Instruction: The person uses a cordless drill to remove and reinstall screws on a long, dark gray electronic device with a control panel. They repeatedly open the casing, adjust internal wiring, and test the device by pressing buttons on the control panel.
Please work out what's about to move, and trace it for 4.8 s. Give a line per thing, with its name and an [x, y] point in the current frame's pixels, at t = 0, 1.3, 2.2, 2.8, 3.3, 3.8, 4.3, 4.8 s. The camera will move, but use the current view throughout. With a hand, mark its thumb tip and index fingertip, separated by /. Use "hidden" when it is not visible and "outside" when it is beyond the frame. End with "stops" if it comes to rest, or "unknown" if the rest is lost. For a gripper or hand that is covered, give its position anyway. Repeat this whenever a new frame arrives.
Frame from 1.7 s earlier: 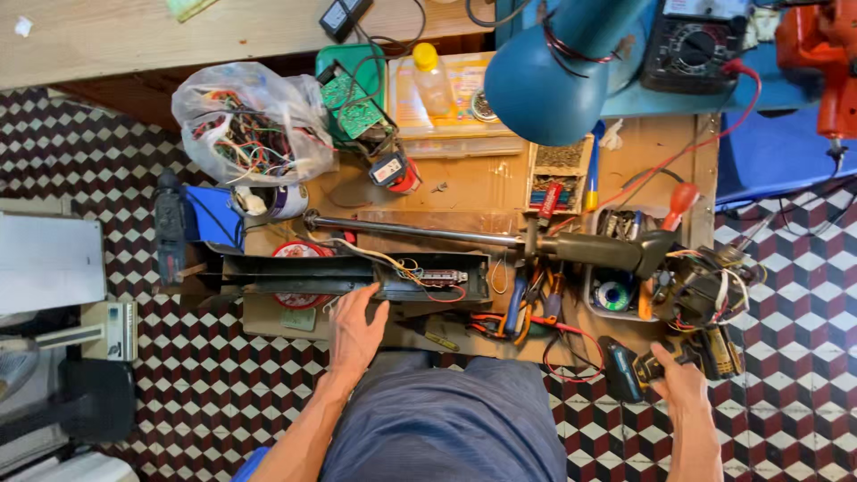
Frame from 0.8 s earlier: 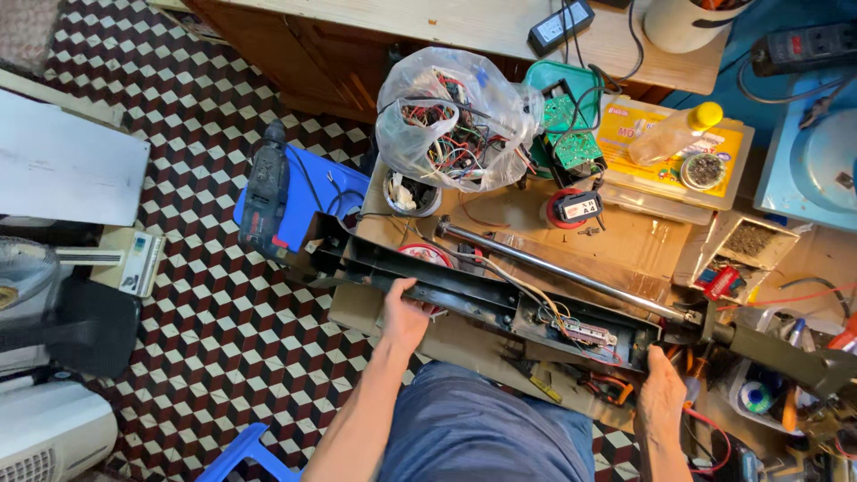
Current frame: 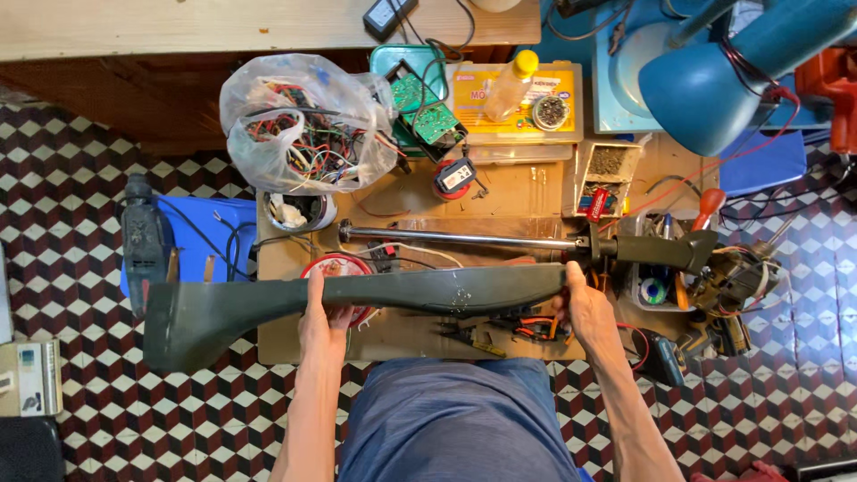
long dark gray fan column with button panel: [368, 295] [381, 287] [409, 278] [418, 278] [417, 279] [409, 280] stops
left hand: [314, 277]/[326, 279] [424, 303]/[411, 307] [482, 288]/[463, 256] [515, 286]/[486, 256] [513, 286]/[485, 257] [503, 289]/[479, 258] stops
right hand: [573, 267]/[559, 304] [542, 287]/[538, 296] stops

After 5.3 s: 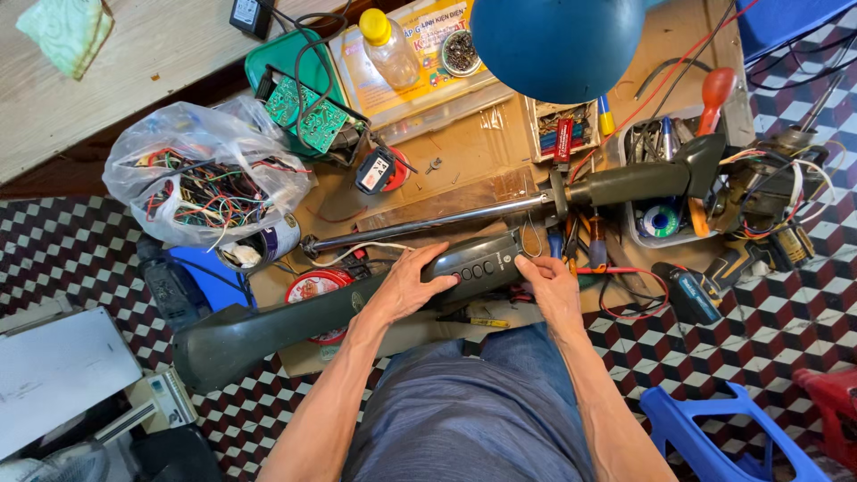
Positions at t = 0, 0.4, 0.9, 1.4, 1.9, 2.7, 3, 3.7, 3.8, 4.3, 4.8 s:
long dark gray fan column with button panel: [351, 305] [334, 316] [334, 324] [343, 349] stops
left hand: [456, 282]/[445, 244] [455, 279]/[441, 242] [342, 359]/[358, 355] [410, 431]/[405, 418] [380, 408]/[406, 396] [369, 378]/[381, 369] [376, 411]/[382, 398] [357, 443]/[370, 438] [353, 448]/[363, 441] [333, 441]/[335, 417] [276, 440]/[284, 413]
right hand: [520, 261]/[530, 261] [525, 257]/[530, 259] [564, 258]/[561, 260] [498, 309]/[511, 311] [468, 330]/[477, 326] [493, 371]/[520, 339] [480, 380]/[486, 382] [430, 407]/[437, 392] [416, 411]/[425, 401] [408, 418]/[423, 421] [415, 399]/[423, 363]

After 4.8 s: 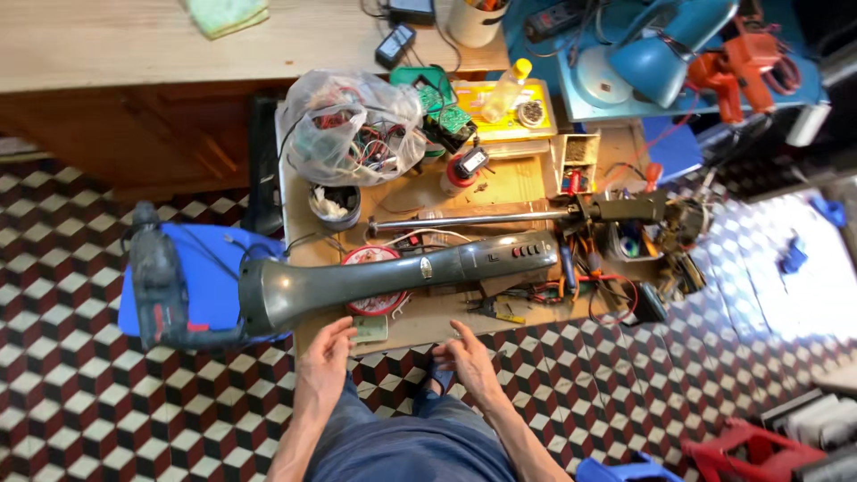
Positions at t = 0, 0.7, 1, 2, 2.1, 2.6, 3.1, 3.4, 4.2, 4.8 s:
black power cord with plug: [321, 110] [321, 110] [321, 110] [321, 110] [321, 110] [321, 110] [321, 110] [321, 110] [321, 133] [322, 127]
thin black adapter cable: [435, 87] [435, 87] [435, 87] [435, 87] [435, 87] [431, 92] [443, 89] [461, 83] [489, 52] [489, 52]
left hand: [343, 335]/[348, 317] [224, 278]/[230, 269] [230, 233]/[245, 231] [437, 169]/[420, 150] [434, 162]/[424, 147] [427, 127]/[414, 129] [421, 123]/[413, 132] [447, 148]/[439, 143] [402, 166]/[387, 162] [372, 132]/[369, 138]
right hand: [452, 339]/[453, 318] [367, 300]/[389, 272] [399, 252]/[410, 234] [498, 223]/[491, 219] [504, 217]/[497, 214] [501, 211]/[492, 209] [499, 205]/[489, 205] [496, 200]/[487, 201] [500, 200]/[490, 200] [497, 207]/[487, 207]

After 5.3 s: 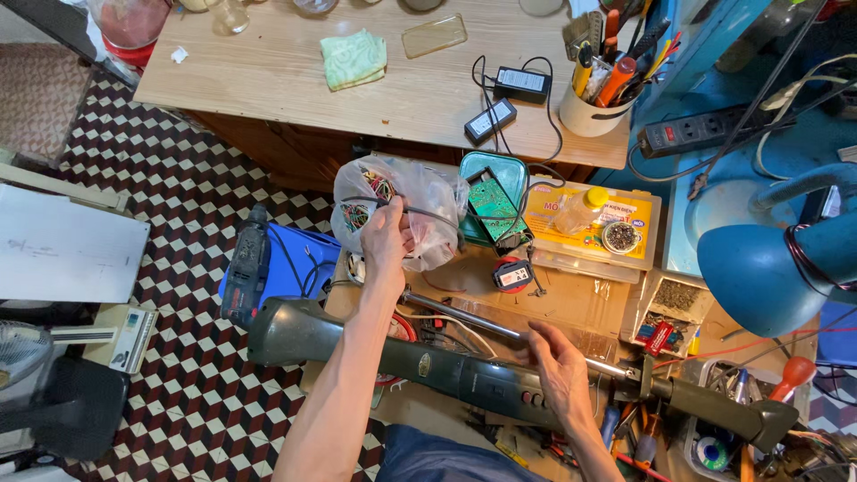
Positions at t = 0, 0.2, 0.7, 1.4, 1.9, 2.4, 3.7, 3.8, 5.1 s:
long dark gray fan column with button panel: [415, 361] [415, 361] [415, 361] hidden hidden hidden [414, 353] [396, 357] [423, 315]
black power cord with plug: [388, 202] [388, 205] [444, 149] [510, 124] [544, 111] [569, 125] [538, 163] stops
left hand: [396, 202]/[407, 207] [407, 205]/[418, 217] [488, 197]/[517, 184] [686, 122]/[677, 113] [690, 116]/[673, 111] [695, 142]/[689, 130] [510, 368]/[516, 323] [452, 403]/[470, 337] [441, 364]/[463, 315]
right hand: [534, 335]/[531, 322] [495, 297]/[506, 273] [546, 240]/[543, 236] [542, 280]/[566, 249] [534, 327]/[546, 307] [549, 328]/[564, 310] [556, 437]/[576, 415] [529, 428]/[558, 403] [545, 425]/[582, 405]

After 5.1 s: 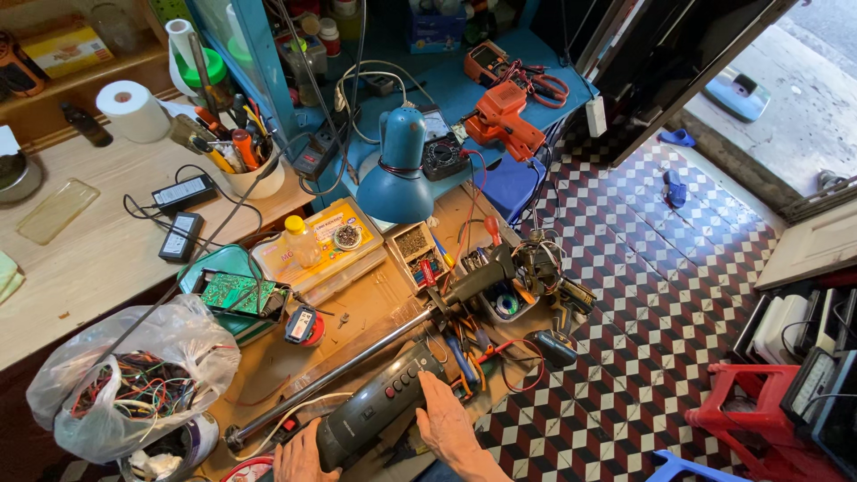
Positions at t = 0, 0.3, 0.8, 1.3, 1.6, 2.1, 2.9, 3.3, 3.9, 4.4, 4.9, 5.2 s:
long dark gray fan column with button panel: [288, 462] [282, 476] outside [299, 473] [304, 470] [303, 469] [305, 468] [305, 468] [303, 467] [302, 469] [296, 476] [290, 481]
left hand: [336, 475]/[314, 420] [348, 469]/[314, 410] [387, 445]/[365, 388] [390, 433]/[370, 374] [390, 432]/[368, 375] [391, 434]/[368, 376] [391, 432]/[371, 373] [391, 431]/[370, 373] [390, 425]/[375, 371] [393, 427]/[375, 372] [381, 441]/[346, 388] [368, 452]/[331, 401]
right hand: [420, 412]/[423, 372] [420, 415]/[424, 375] [419, 426]/[415, 386] [417, 419]/[412, 375] [416, 418]/[411, 373] [414, 418]/[411, 376] [415, 426]/[406, 380] [413, 425]/[405, 380] [412, 439]/[401, 391] [410, 432]/[405, 384] [399, 454]/[391, 408] [392, 454]/[383, 403]

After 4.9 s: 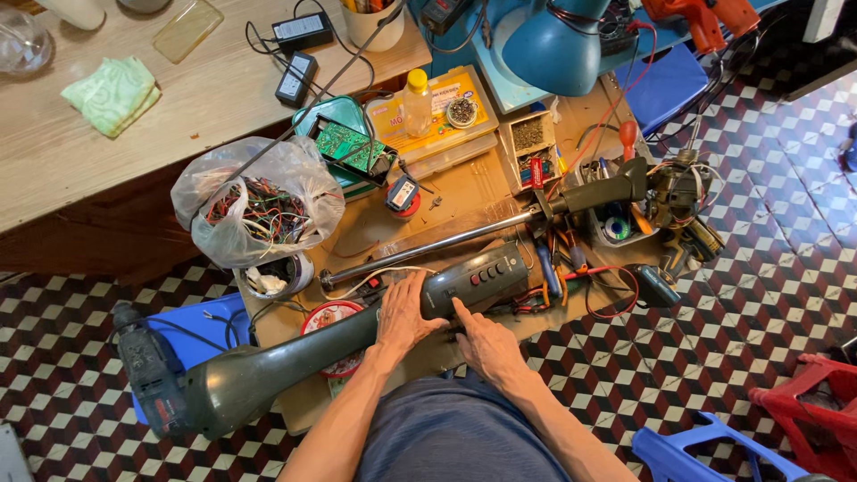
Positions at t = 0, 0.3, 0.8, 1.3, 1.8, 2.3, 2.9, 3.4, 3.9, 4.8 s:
long dark gray fan column with button panel: [364, 328] [358, 330] [359, 329] [359, 328] [372, 309] [358, 329] [369, 325] [374, 313] stops
left hand: [443, 323]/[421, 268] [429, 329]/[404, 275] [428, 328]/[404, 275] [426, 329]/[405, 276] [420, 328]/[402, 270] [426, 329]/[405, 275] [428, 329]/[409, 274] [448, 304]/[418, 268] [452, 290]/[426, 269] [448, 295]/[429, 272]
right hand: [459, 339]/[460, 298] [452, 337]/[453, 290] [451, 340]/[452, 294] [448, 340]/[452, 293] [451, 331]/[453, 290] [470, 327]/[484, 286] [490, 306]/[508, 264] [483, 321]/[514, 276] [486, 322]/[514, 276] [491, 324]/[518, 277]

